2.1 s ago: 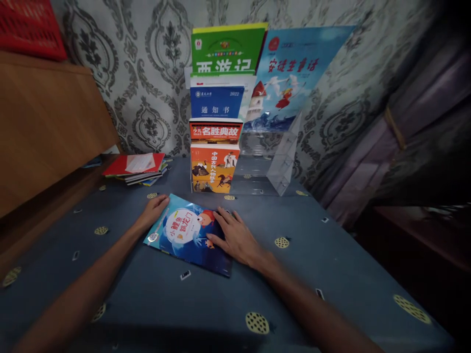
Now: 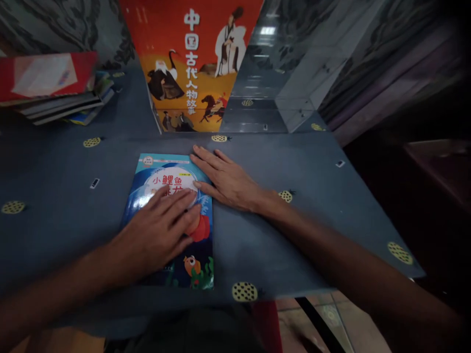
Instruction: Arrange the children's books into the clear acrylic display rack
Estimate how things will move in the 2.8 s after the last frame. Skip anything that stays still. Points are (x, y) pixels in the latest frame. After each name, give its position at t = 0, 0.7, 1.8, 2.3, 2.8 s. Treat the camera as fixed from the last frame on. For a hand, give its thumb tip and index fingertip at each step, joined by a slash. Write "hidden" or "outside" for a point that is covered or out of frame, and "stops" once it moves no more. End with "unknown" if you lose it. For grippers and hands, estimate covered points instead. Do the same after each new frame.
blue carp storybook: (169, 214) (163, 221) (168, 223) (170, 224) (168, 228)
left hand: (194, 235)/(202, 208) (205, 288)/(211, 249) (207, 295)/(205, 263) (182, 288)/(199, 274) (144, 220)/(139, 188)
right hand: (193, 184)/(187, 157) (191, 184)/(188, 160) (193, 191)/(184, 176) (187, 245)/(184, 196) (199, 318)/(184, 215)

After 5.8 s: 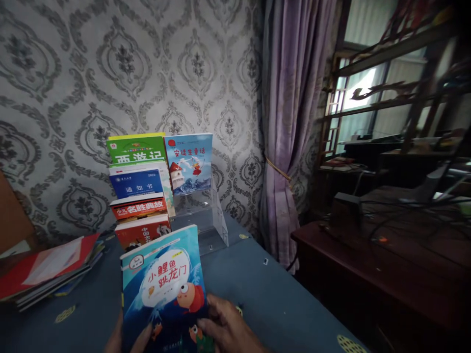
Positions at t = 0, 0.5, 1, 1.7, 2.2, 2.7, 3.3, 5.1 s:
blue carp storybook: (166, 294) (170, 288) (171, 293) (167, 311) outside outside (218, 264) (280, 239)
right hand: (195, 323)/(185, 312) (205, 330)/(188, 298) (208, 330)/(188, 300) (192, 342)/(180, 310) outside outside (216, 302)/(218, 298) (264, 275)/(268, 263)

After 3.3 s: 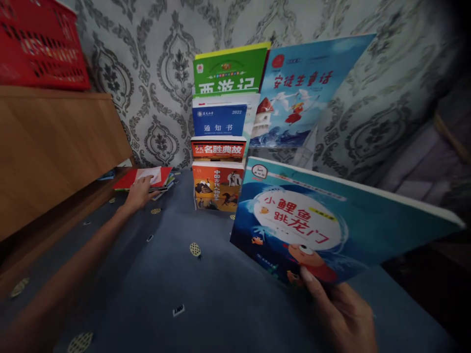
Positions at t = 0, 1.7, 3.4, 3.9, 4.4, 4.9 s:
blue carp storybook: (305, 235) outside (306, 109) (306, 100) (296, 101) (306, 102)
left hand: (160, 190)/(156, 178) (186, 191)/(183, 195) (279, 114)/(283, 103) (280, 107)/(283, 99) (265, 109)/(264, 105) (273, 100)/(275, 86)
right hand: (297, 269)/(292, 264) (404, 283)/(403, 269) (310, 148)/(314, 129) (310, 140)/(312, 123) unknown

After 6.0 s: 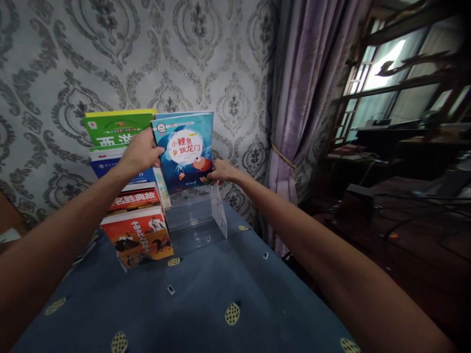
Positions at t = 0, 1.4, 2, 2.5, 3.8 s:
blue carp storybook: (185, 152) (189, 171) (188, 170) (187, 170) (192, 169)
left hand: (164, 151)/(165, 142) (168, 149)/(162, 144) (166, 151)/(162, 141) (168, 150)/(159, 140) (57, 244)/(62, 243)
right hand: (203, 181)/(204, 177) (213, 174)/(210, 171) (210, 174)/(209, 166) (187, 195)/(191, 190) (182, 197)/(177, 196)

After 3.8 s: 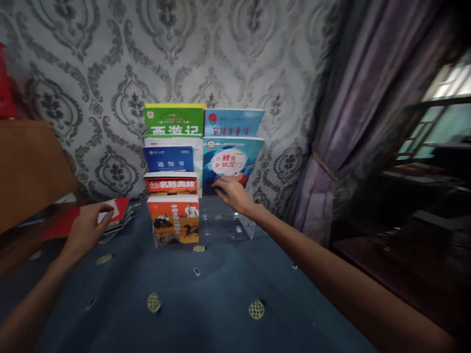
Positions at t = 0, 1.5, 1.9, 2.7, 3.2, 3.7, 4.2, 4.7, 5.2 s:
red picture puzzle book: (85, 218) (80, 277) (131, 323) (139, 325) (141, 324) (142, 326) (139, 324) (138, 321) (135, 321)
left hand: (114, 211)/(115, 211) (116, 277)/(112, 276) outside/(174, 334) (119, 280)/(123, 274) (140, 295)/(147, 276) (109, 280)/(124, 273) (108, 280)/(123, 273) (108, 280)/(123, 273) (112, 283)/(123, 275)
right hand: (217, 190)/(211, 189) (192, 286)/(182, 293) (182, 295)/(166, 298) (168, 296)/(164, 278) (148, 304)/(143, 286) (111, 320)/(108, 308) outside (159, 308)/(165, 280) (173, 313)/(177, 318)

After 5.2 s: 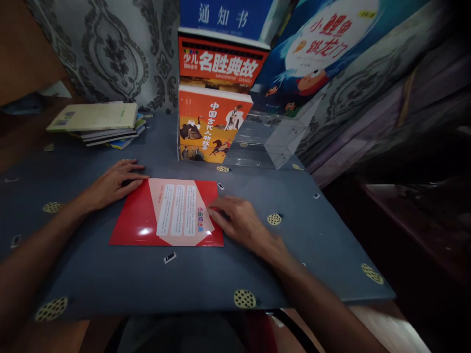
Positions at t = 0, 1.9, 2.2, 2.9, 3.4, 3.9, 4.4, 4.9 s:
red picture puzzle book: (170, 212) (199, 200) (201, 208) (200, 219) (198, 221) (197, 220) (201, 215) (201, 216)
left hand: (142, 183)/(149, 180) (179, 172)/(173, 186) (180, 166)/(173, 165) (176, 197)/(178, 195) (175, 198)/(177, 195) (184, 198)/(187, 191) (228, 253)/(243, 244) (201, 269)/(228, 251)
right hand: (207, 211)/(208, 215) (250, 201)/(236, 192) (239, 185)/(221, 183) (227, 192)/(230, 198) (186, 191)/(168, 177) (231, 181)/(216, 175) (222, 183)/(216, 175) (221, 183)/(216, 175)

